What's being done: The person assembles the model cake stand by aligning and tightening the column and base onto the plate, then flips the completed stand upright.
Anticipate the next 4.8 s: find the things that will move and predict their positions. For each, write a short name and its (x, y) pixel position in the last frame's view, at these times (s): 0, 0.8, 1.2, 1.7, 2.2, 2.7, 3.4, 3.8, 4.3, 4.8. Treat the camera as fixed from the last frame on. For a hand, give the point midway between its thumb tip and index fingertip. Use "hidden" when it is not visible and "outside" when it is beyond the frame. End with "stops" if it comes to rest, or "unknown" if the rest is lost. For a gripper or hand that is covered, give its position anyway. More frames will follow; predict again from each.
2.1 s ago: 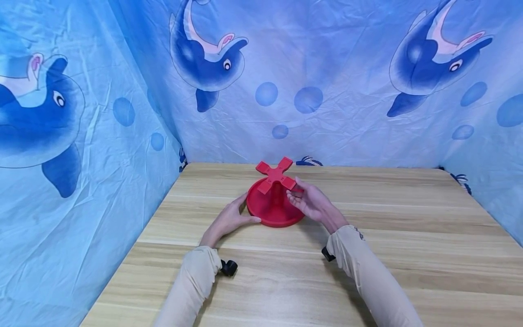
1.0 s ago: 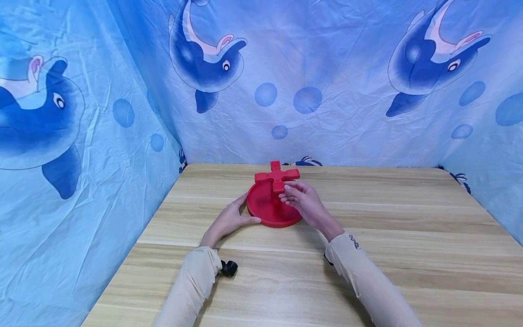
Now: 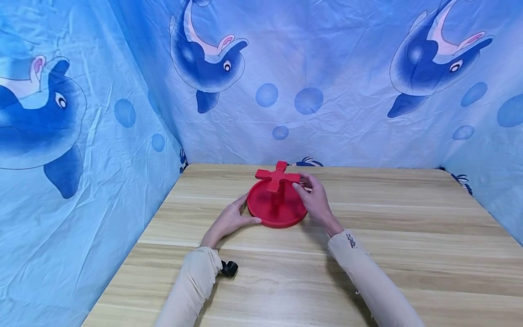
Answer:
right hand: (292, 179) (289, 187) (297, 181) (293, 181) (288, 187) (298, 182) (290, 184) (289, 186) (288, 190) (295, 182)

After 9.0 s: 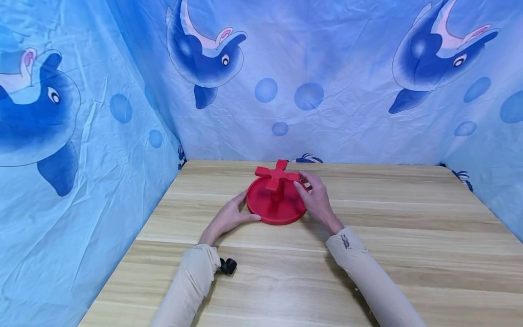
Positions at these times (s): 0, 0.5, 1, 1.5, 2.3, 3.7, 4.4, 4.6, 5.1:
red round plate: (277, 201) (277, 201) (277, 201) (277, 201) hidden (278, 201) (278, 200) (280, 198) (286, 193)
red cross-shaped base with column: (277, 174) (277, 174) (277, 174) (277, 174) (278, 174) (277, 173) (277, 172) (279, 169) (286, 159)
right hand: (292, 178) (290, 181) (290, 184) (290, 184) (289, 185) (300, 201) (299, 200) (301, 198) (312, 191)

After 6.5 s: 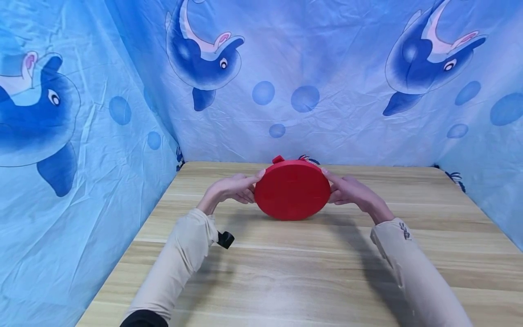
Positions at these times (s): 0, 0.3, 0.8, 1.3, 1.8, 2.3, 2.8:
red cross-shaped base with column: (284, 161) hidden hidden hidden hidden (291, 224) (290, 223)

